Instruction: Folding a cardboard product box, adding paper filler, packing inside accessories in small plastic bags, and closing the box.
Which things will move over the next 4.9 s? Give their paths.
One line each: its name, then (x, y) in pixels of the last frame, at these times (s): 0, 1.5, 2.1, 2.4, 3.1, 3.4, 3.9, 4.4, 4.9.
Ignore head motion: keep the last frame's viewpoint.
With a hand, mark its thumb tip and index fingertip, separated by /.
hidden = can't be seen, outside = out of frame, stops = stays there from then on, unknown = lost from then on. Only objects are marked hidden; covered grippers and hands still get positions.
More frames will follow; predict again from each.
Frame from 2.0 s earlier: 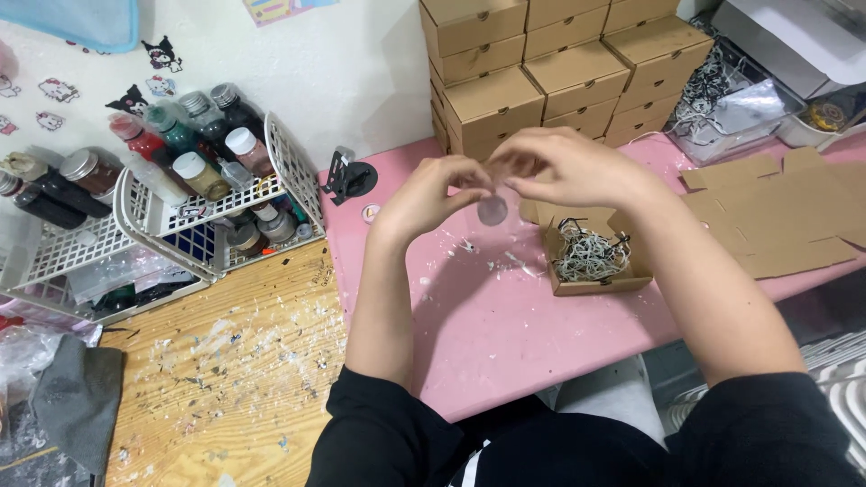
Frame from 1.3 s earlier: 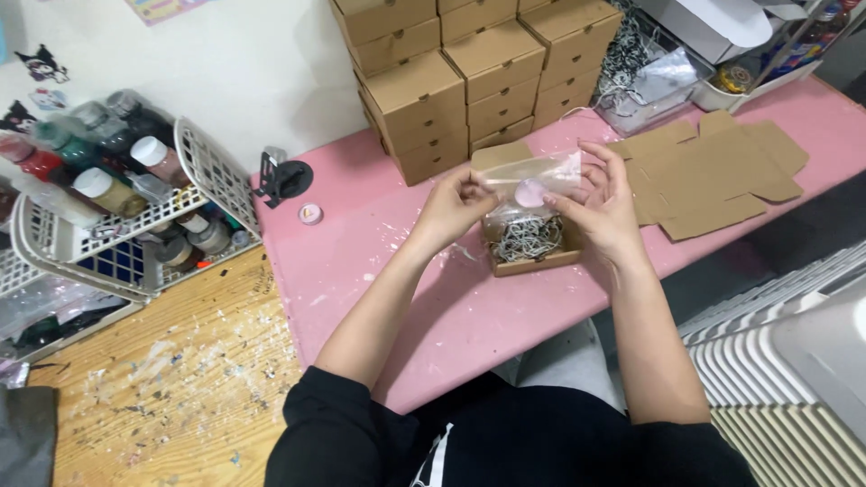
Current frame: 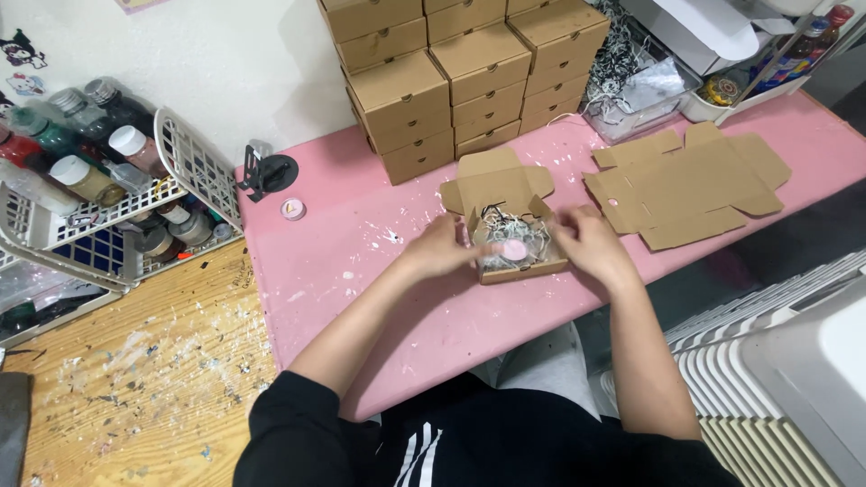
brown cardboard box: (514, 233) (482, 201) (475, 200) (475, 207) (473, 200) (474, 204) stops
clear bag with round pink accessory: (514, 248) (464, 207) (464, 207) (464, 207) (464, 207) (464, 207) (464, 207) hidden hidden
left hand: (497, 255)/(457, 214) (467, 235)/(429, 179) (466, 235)/(423, 182) (465, 235)/(422, 189) (466, 236)/(426, 191) (465, 236)/(426, 180) (463, 233)/(423, 178) (445, 214)/(431, 180) (450, 220)/(440, 197)
right hand: (553, 227)/(563, 205) (508, 205)/(509, 182) (505, 197)/(509, 170) (512, 194)/(508, 182) (513, 193)/(514, 172) (507, 198)/(512, 166) (498, 211)/(503, 167) (494, 213)/(495, 179) (492, 216)/(486, 198)

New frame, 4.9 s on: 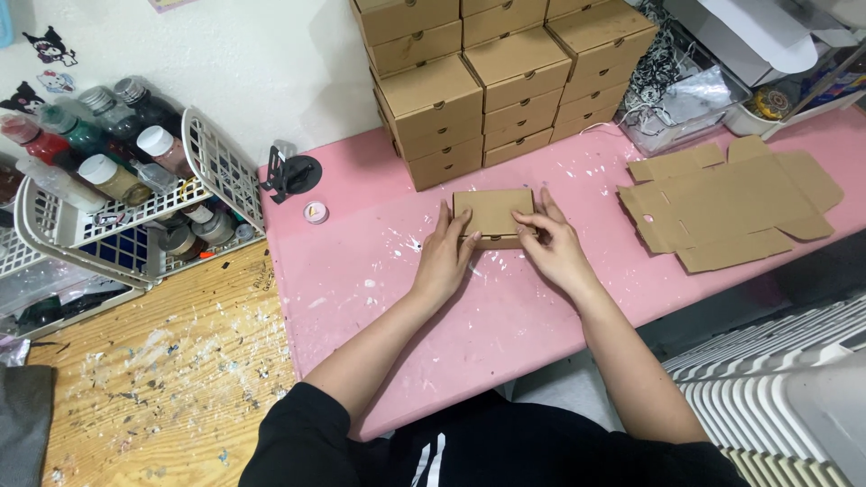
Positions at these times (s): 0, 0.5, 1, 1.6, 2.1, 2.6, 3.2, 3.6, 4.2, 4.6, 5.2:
brown cardboard box: (492, 218) (535, 162) (538, 51) (559, 34) stops
small clear plastic bag: hidden hidden hidden hidden hidden hidden hidden hidden hidden (689, 98) (715, 78)
left hand: (477, 235)/(467, 211) (475, 221)/(457, 180) (515, 132)/(517, 75) (484, 81)/(439, 38) (413, 95)/(367, 91) (561, 136)/(554, 107) (664, 126)/(667, 108) (683, 112)/(676, 101) (693, 102)/(672, 105) (701, 104)/(675, 98) (706, 102)/(698, 64)
right hand: (521, 232)/(515, 214) (562, 179)/(572, 151) (579, 24)/(585, 18) (607, 27)/outside (611, 56)/(657, 25) (631, 113)/(634, 97) (694, 84)/(690, 82) (687, 98)/(686, 96) (668, 103)/(674, 95) (673, 85)/(694, 71) (709, 62)/(718, 52)

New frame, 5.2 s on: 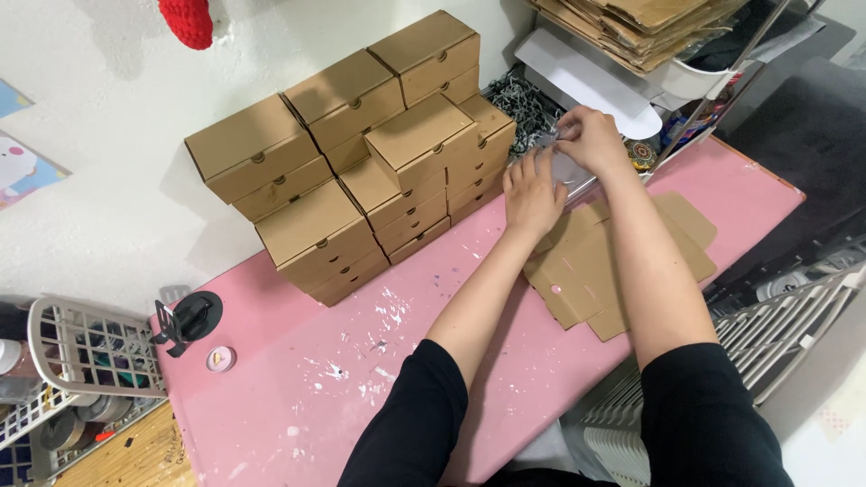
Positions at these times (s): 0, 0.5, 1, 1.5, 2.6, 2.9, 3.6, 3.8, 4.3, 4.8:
brown cardboard box blank: (612, 265) (612, 265) (612, 265) (612, 265) (550, 316) (464, 337) (464, 327) (498, 330) (438, 328) (398, 368)
small clear plastic bag: (564, 160) (566, 165) (546, 185) (540, 205) (318, 366) (290, 376) (289, 384) stops
left hand: (562, 184)/(547, 149) (550, 194)/(533, 166) (547, 214)/(539, 185) (520, 200)/(519, 192) (303, 364)/(314, 335) (271, 370)/(253, 340) (402, 377)/(398, 343) (396, 396)/(382, 338) outside/(338, 341) (331, 412)/(308, 341)
right hand: (557, 143)/(562, 131) (584, 140)/(588, 132) (569, 161)/(565, 154) (553, 197)/(550, 188) (467, 361)/(475, 342) (399, 413)/(405, 382) (518, 347)/(526, 325) (571, 350)/(581, 336) (532, 305)/(538, 286) (484, 478)/(469, 328)

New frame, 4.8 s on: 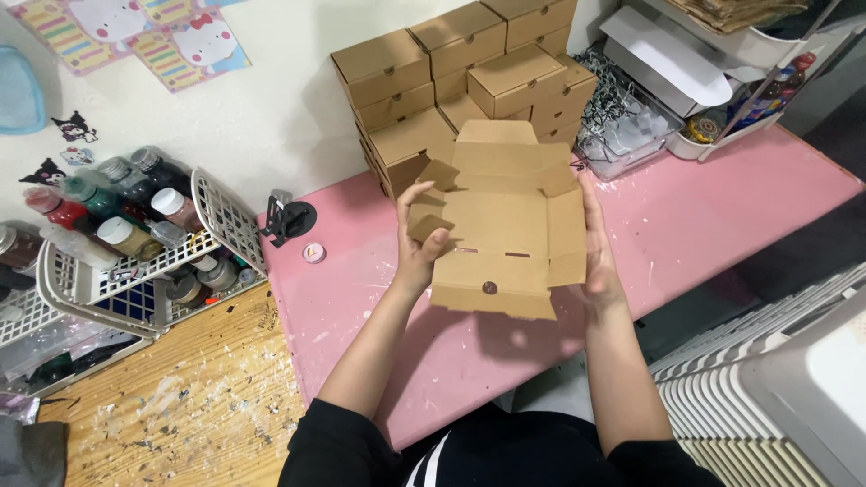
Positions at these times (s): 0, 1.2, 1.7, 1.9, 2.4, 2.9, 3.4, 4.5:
brown cardboard box blank: (501, 223) (503, 204) (529, 235) (511, 253) stops
left hand: (451, 237)/(432, 192) (485, 249)/(473, 223) (481, 265)/(472, 239) (474, 275)/(463, 245) (480, 257)/(471, 248) (491, 252)/(482, 227) (567, 183)/(561, 172) (620, 110)/(620, 96)
right hand: (583, 271)/(578, 175) (529, 254)/(553, 198) (573, 229)/(559, 221) (543, 245)/(547, 243) (520, 250)/(522, 255) (573, 181)/(572, 161) (606, 110)/(605, 102) (639, 87)/(643, 66)

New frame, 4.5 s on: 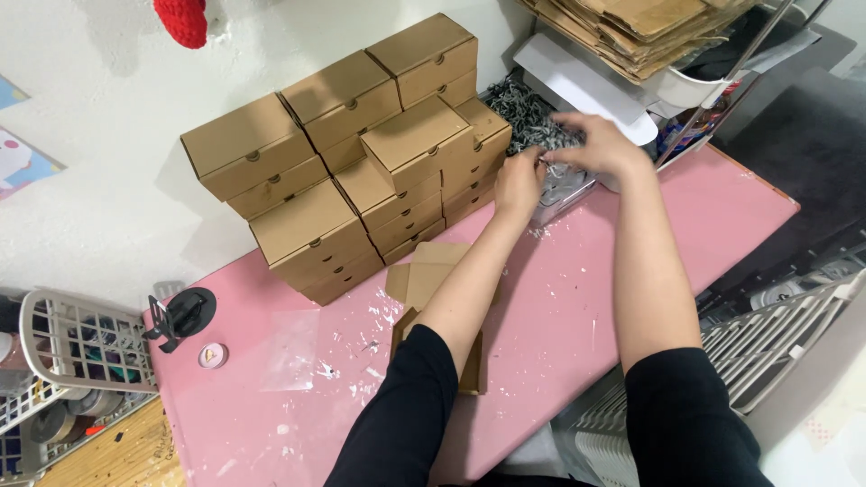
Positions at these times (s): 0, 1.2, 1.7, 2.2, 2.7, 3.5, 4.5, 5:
bunch of black and white shredded paper: (552, 146) (599, 77) (586, 90) (573, 105) (594, 175) (430, 374) (432, 379) (432, 390)
left hand: (542, 166)/(540, 149) (558, 188)/(550, 191) (589, 211)/(563, 169) (558, 196)/(510, 141) (535, 239)/(551, 213) (401, 377)/(413, 351) (421, 399)/(417, 391) (407, 388)/(414, 371)
right hand: (558, 142)/(558, 119) (622, 61)/(617, 39) unknown

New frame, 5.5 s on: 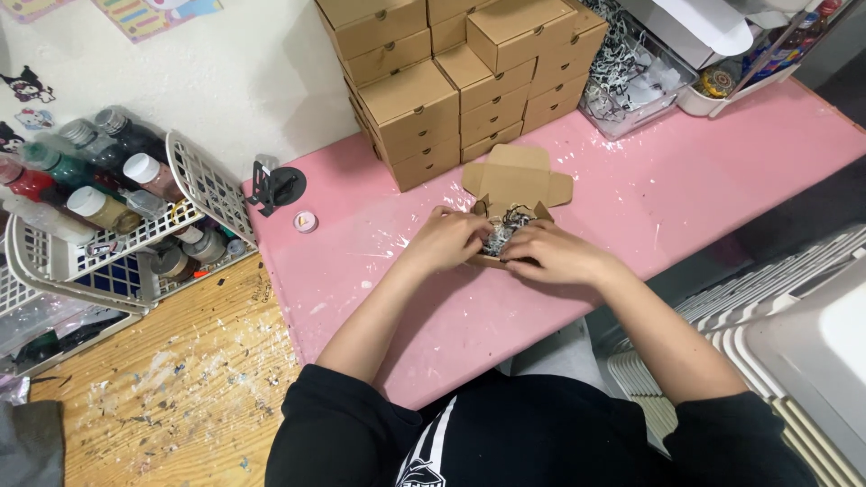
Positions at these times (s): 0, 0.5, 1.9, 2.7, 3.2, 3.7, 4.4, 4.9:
brown cardboard box blank: (511, 219) (513, 222) (514, 226) (533, 222) stops
small clear plastic bag: (379, 234) (379, 234) (383, 239) (437, 236) (437, 247) (449, 226) (482, 191) (461, 215)
bunch of black and white shredded paper: (506, 233) (498, 234) (507, 246) (533, 235) stops
small round pink accessory: (306, 222) (306, 222) (306, 222) (306, 222) (306, 222) (365, 232) (457, 247) (460, 248)
left hand: (479, 243)/(486, 236) (457, 233)/(468, 198) (389, 236)/(366, 214) (422, 242)/(417, 230) (402, 223)/(399, 210) (357, 215)/(321, 193) (468, 264)/(438, 213) (449, 230)/(444, 223)
right hand: (514, 270)/(508, 259) (518, 256)/(505, 242) (506, 283)/(496, 232) (452, 268)/(444, 225) (441, 241)/(438, 222) (454, 232)/(455, 228) (481, 204)/(504, 183) (488, 204)/(490, 180)

